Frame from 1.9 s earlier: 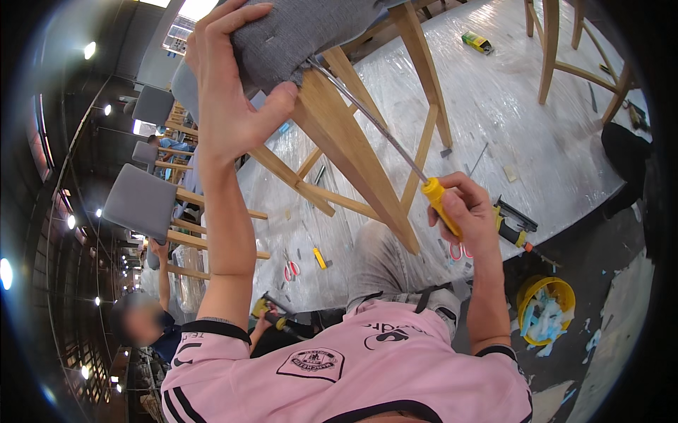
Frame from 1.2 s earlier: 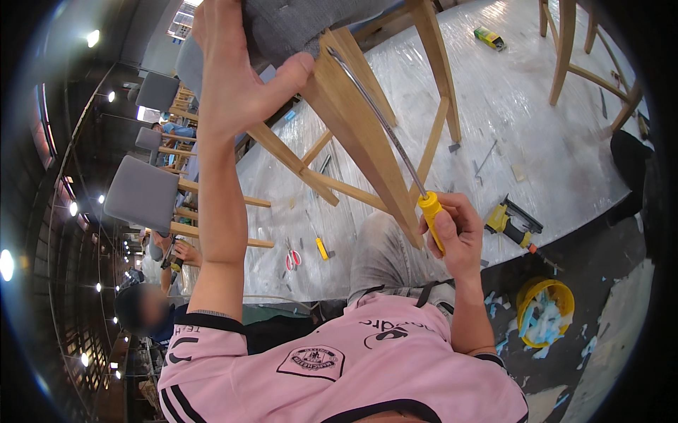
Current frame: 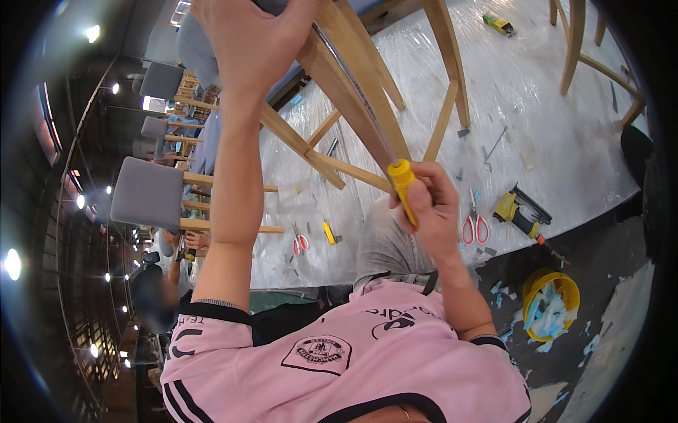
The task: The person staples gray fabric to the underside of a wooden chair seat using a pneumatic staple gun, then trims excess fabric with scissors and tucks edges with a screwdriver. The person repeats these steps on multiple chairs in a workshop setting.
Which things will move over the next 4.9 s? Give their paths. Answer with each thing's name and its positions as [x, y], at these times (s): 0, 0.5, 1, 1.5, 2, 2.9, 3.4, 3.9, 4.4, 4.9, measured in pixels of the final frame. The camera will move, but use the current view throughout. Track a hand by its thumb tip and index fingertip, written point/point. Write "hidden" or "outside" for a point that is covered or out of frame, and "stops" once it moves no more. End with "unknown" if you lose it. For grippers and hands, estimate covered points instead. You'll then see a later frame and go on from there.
yellow-handled screwdriver: [383, 137] [412, 133] [414, 132] [366, 131] [393, 152] [505, 84] [481, 60] [479, 59] [487, 52] [480, 49]
wooden chair with gray fabric seat: [334, 63] [336, 51] [342, 47] [339, 44] [309, 76] [314, 38] [333, 31] [344, 34] [356, 24] [353, 22]
left hand: outside [299, 9]/outside [302, 21]/outside [311, 25]/outside [312, 19]/outside outside unknown
right hand: [409, 186]/[398, 169] [449, 177]/[434, 165] [457, 172]/[438, 169] [390, 176]/[379, 166] [426, 206]/[398, 191] [509, 200]/[540, 147] [499, 168]/[523, 115] [484, 144]/[503, 109] [511, 163]/[533, 109] [503, 163]/[531, 105]

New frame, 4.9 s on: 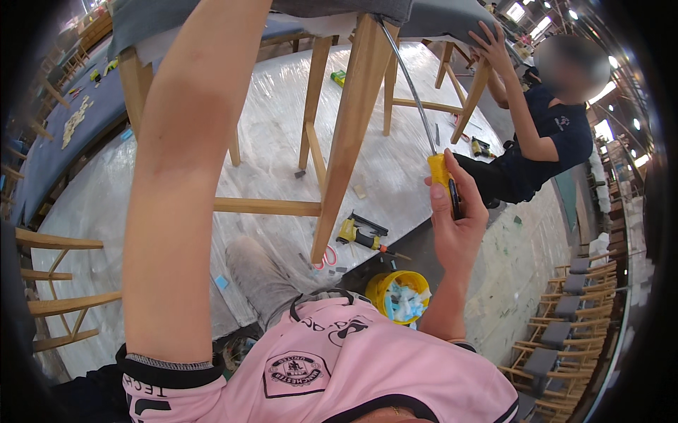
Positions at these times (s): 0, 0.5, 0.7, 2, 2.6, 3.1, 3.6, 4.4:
yellow-handled screwdriver: [426, 125] [423, 127] [404, 119] [422, 133] [420, 130] [385, 119] [381, 157] [391, 147]
right hand: [434, 184]/[445, 156] [431, 186]/[441, 159] [402, 176]/[415, 153] [425, 189]/[435, 165] [419, 183]/[432, 158] [373, 169]/[389, 149] [376, 205]/[390, 185] [388, 194]/[400, 175]

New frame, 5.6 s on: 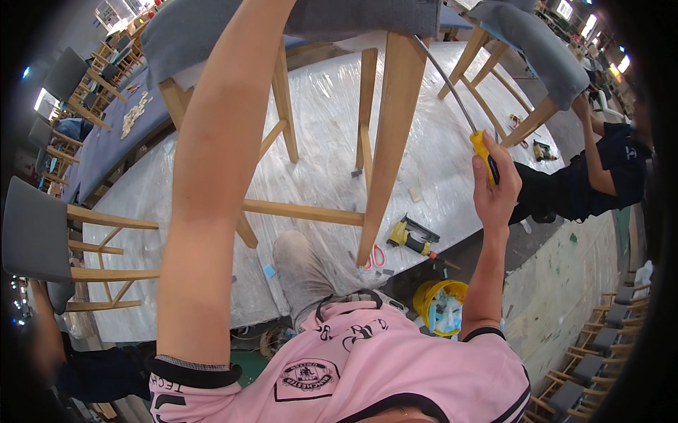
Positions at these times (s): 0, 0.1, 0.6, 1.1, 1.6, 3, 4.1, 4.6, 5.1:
yellow-handled screwdriver: [465, 113] [456, 106] [474, 116] [481, 86] [495, 122] [422, 154] [408, 148] [410, 134] [410, 131]
wooden chair with gray fabric seat: [312, 76] [311, 74] [308, 74] [307, 75] [305, 78] [366, 85] [357, 79] [368, 90] [364, 86]
left hand: outside outside [397, 9]/outside [382, 22]/outside [396, 31]/outside [403, 58]/[429, 34] [405, 44]/[424, 33] [413, 65]/[433, 50] [410, 61]/[430, 49]
right hand: [475, 155]/[483, 131] [471, 152]/[477, 129] [495, 144]/[493, 131] [494, 105]/[496, 102] [502, 147]/[504, 160] [421, 171]/[418, 124] [407, 162]/[403, 120] [411, 150]/[400, 124] [409, 150]/[403, 121]

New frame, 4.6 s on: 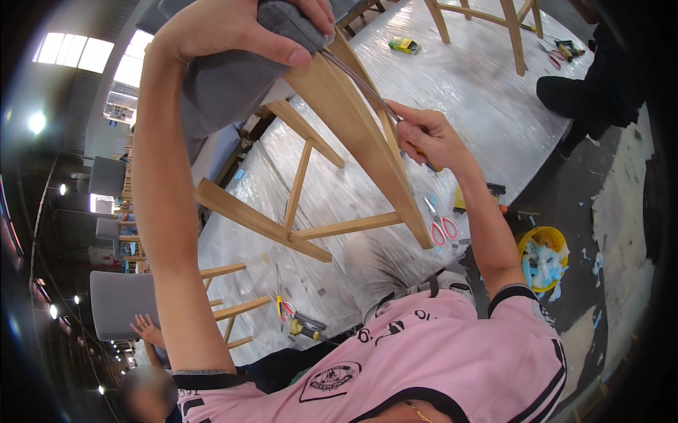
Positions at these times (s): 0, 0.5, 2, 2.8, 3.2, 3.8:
yellow-handled screwdriver: [388, 110] [383, 109] [379, 112] [373, 111] [577, 103] outside
wooden chair with gray fabric seat: [281, 116] [276, 115] [289, 89] [254, 107] [267, 90] [274, 84]
left hand: [302, 66]/[321, 30] [299, 64]/[318, 31] [313, 37]/[320, 17] outside [187, 0]/[195, 7] [172, 21]/[186, 26]
right hand: [396, 126]/[375, 105] [391, 128]/[372, 102] [384, 133]/[366, 104] [373, 128]/[370, 102] [563, 76]/[559, 57] outside

